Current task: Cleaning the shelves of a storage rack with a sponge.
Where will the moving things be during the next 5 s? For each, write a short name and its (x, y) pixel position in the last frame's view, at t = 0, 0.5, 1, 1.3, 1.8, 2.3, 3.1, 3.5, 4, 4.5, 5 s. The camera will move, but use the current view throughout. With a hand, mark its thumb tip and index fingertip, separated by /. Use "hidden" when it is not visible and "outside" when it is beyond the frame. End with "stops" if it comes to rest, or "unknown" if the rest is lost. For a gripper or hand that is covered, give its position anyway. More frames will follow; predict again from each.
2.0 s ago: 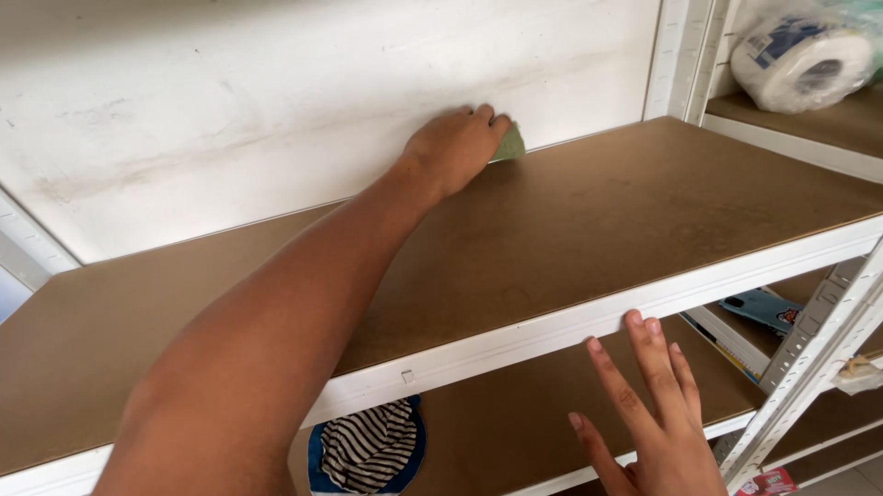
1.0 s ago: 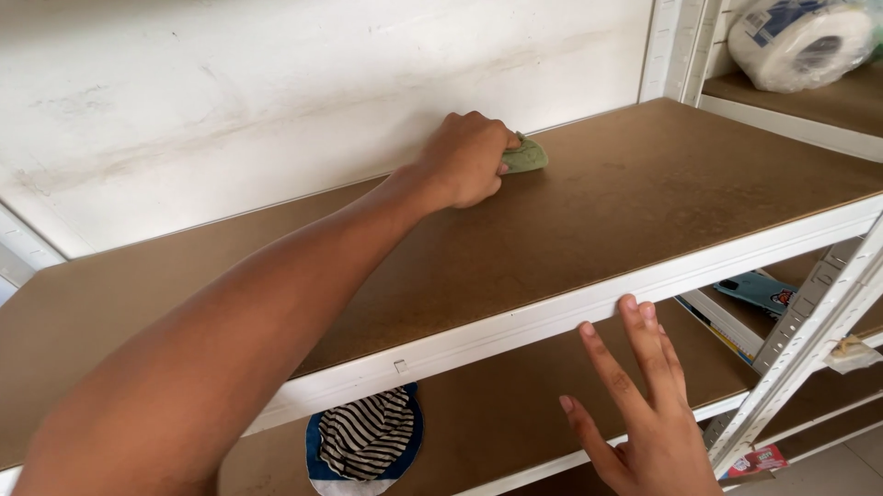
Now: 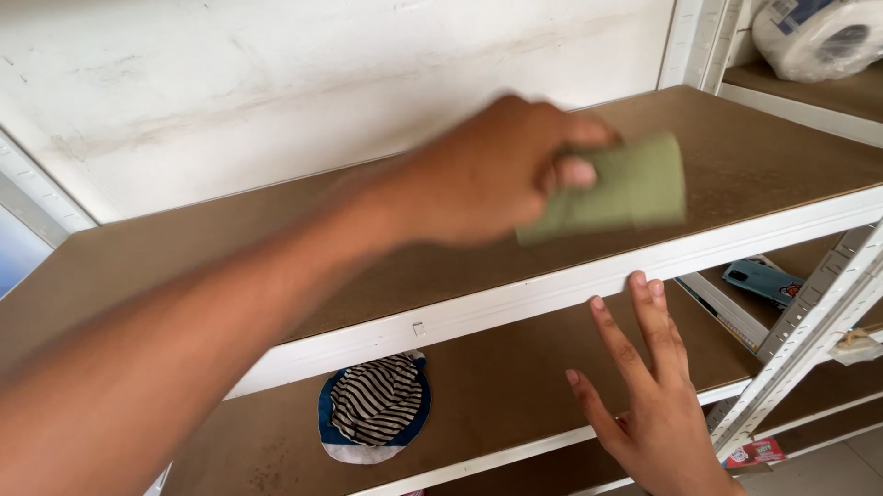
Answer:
green sponge: (610, 189) (462, 126) (509, 185) (564, 233) (573, 88) (545, 106) (608, 172) (662, 221) (641, 184) (666, 174) (587, 80)
left hand: (601, 158)/(603, 169) (436, 138)/(455, 108) (478, 199)/(500, 187) (510, 244)/(518, 262) (541, 108)/(567, 53) (512, 119)/(525, 111) (567, 191)/(593, 170) (613, 221)/(649, 220) (594, 197)/(621, 170) (640, 160)/(648, 151) (550, 95)/(570, 63)
right hand: (578, 383)/(592, 305) (580, 383)/(596, 306) (577, 387)/(594, 308) (579, 387)/(591, 309) (603, 365)/(630, 292) (595, 363)/(620, 287) (590, 365)/(616, 289) (591, 365)/(618, 288) (588, 364)/(616, 288) stops

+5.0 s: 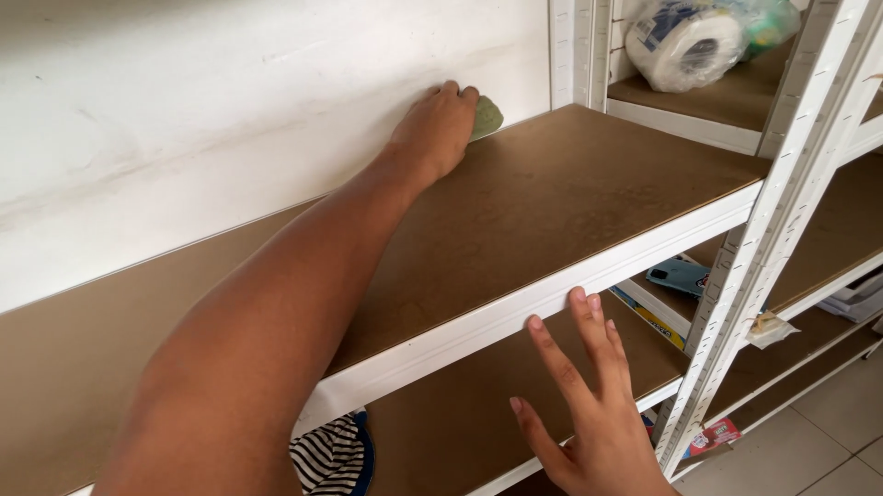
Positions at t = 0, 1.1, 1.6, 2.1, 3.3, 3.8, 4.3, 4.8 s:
green sponge: (484, 118) (605, 255) (487, 202) (456, 160) (592, 239) (496, 132) (507, 108) (549, 109)
left hand: (452, 136)/(466, 104) (580, 256)/(555, 280) (470, 204)/(481, 183) (439, 167)/(447, 130) (576, 229)/(573, 206) (478, 144)/(487, 109) (498, 110)/(501, 81) (541, 113)/(540, 101)
right hand: (518, 407)/(529, 326) (521, 421)/(534, 339) (526, 420)/(539, 338) (525, 422)/(537, 339) (562, 401)/(592, 326) (558, 407)/(578, 327) (561, 409)/(578, 329) (553, 409)/(580, 342)

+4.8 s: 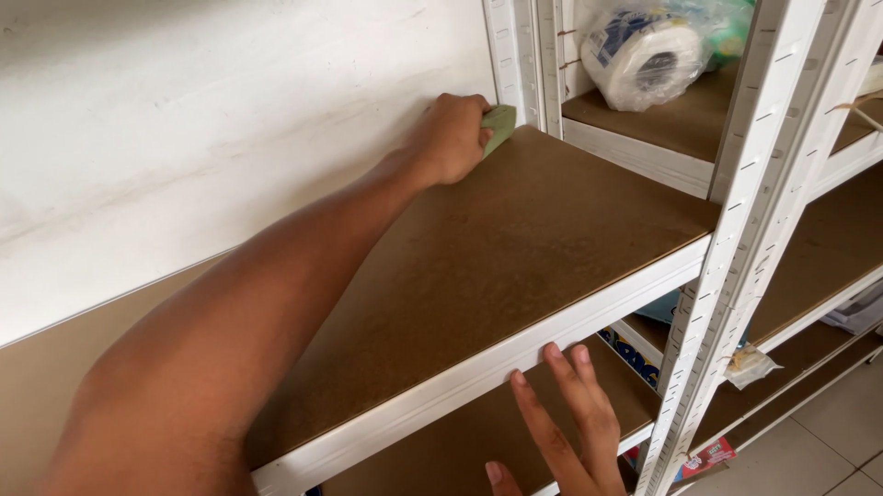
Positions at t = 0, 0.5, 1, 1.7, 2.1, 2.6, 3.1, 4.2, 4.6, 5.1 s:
green sponge: (497, 128) (542, 130) (562, 128) (642, 200) (645, 172) (581, 138) (535, 147) (664, 224) (501, 147) (521, 185)
left hand: (487, 133)/(488, 119) (528, 126)/(543, 102) (537, 149)/(558, 117) (635, 216)/(670, 184) (631, 179)/(661, 148) (573, 139)/(609, 98) (517, 163)/(535, 138) (630, 231)/(676, 194) (492, 149)/(508, 116) (491, 204)/(521, 165)
right hand: (481, 459)/(508, 387) (490, 459)/(514, 388) (494, 452)/(517, 384) (487, 445)/(506, 374) (497, 444)/(511, 366) (497, 441)/(512, 364) (496, 441)/(515, 362) (490, 469)/(507, 377) (494, 472)/(512, 378) (486, 477)/(505, 382)

